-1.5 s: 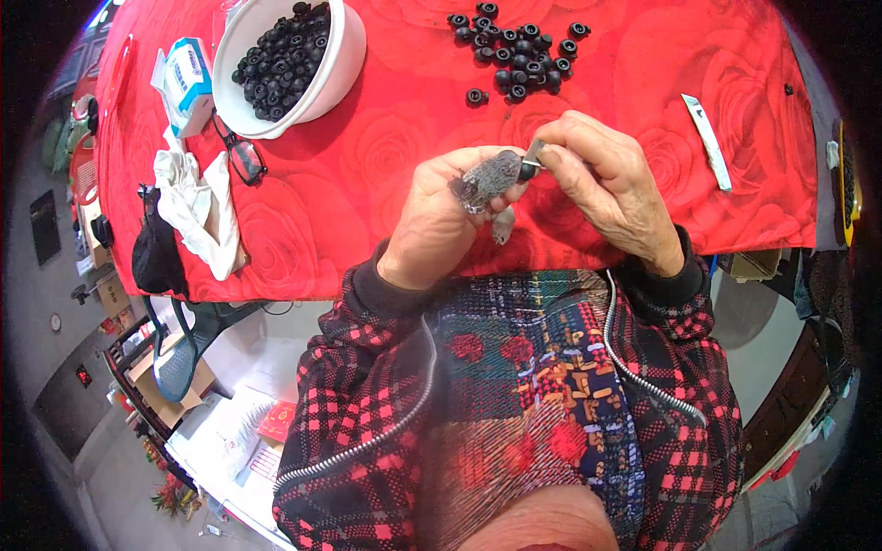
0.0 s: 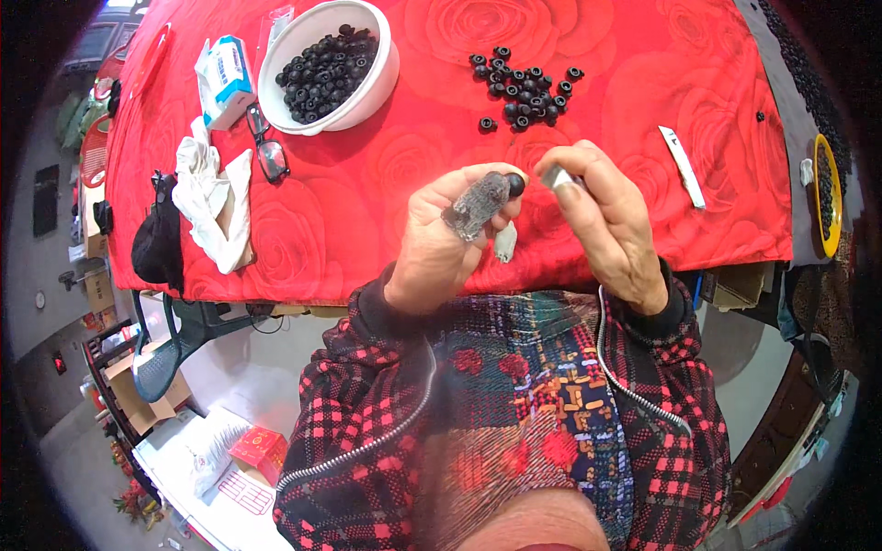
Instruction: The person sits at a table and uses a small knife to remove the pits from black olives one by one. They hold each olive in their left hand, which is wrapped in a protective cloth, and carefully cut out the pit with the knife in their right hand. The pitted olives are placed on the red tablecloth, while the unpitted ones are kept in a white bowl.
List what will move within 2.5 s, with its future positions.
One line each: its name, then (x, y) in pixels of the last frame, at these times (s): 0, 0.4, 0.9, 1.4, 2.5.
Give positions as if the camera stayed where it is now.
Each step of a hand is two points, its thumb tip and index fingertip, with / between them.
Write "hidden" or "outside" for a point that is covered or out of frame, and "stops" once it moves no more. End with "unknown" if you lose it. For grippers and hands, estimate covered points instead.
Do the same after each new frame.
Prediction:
small black olive-like piece: (514, 185) (518, 183) (515, 179) (512, 165) (520, 191)
small gray and white blade tool: (557, 178) (538, 167) (534, 170) (552, 171) (577, 197)
left hand: (487, 184)/(514, 169) (485, 184)/(511, 169) (486, 172)/(512, 166) (497, 183)/(502, 152) (498, 198)/(520, 181)
right hand: (559, 190)/(549, 169) (543, 179)/(538, 162) (533, 190)/(529, 176) (511, 178)/(514, 165) (550, 217)/(550, 168)

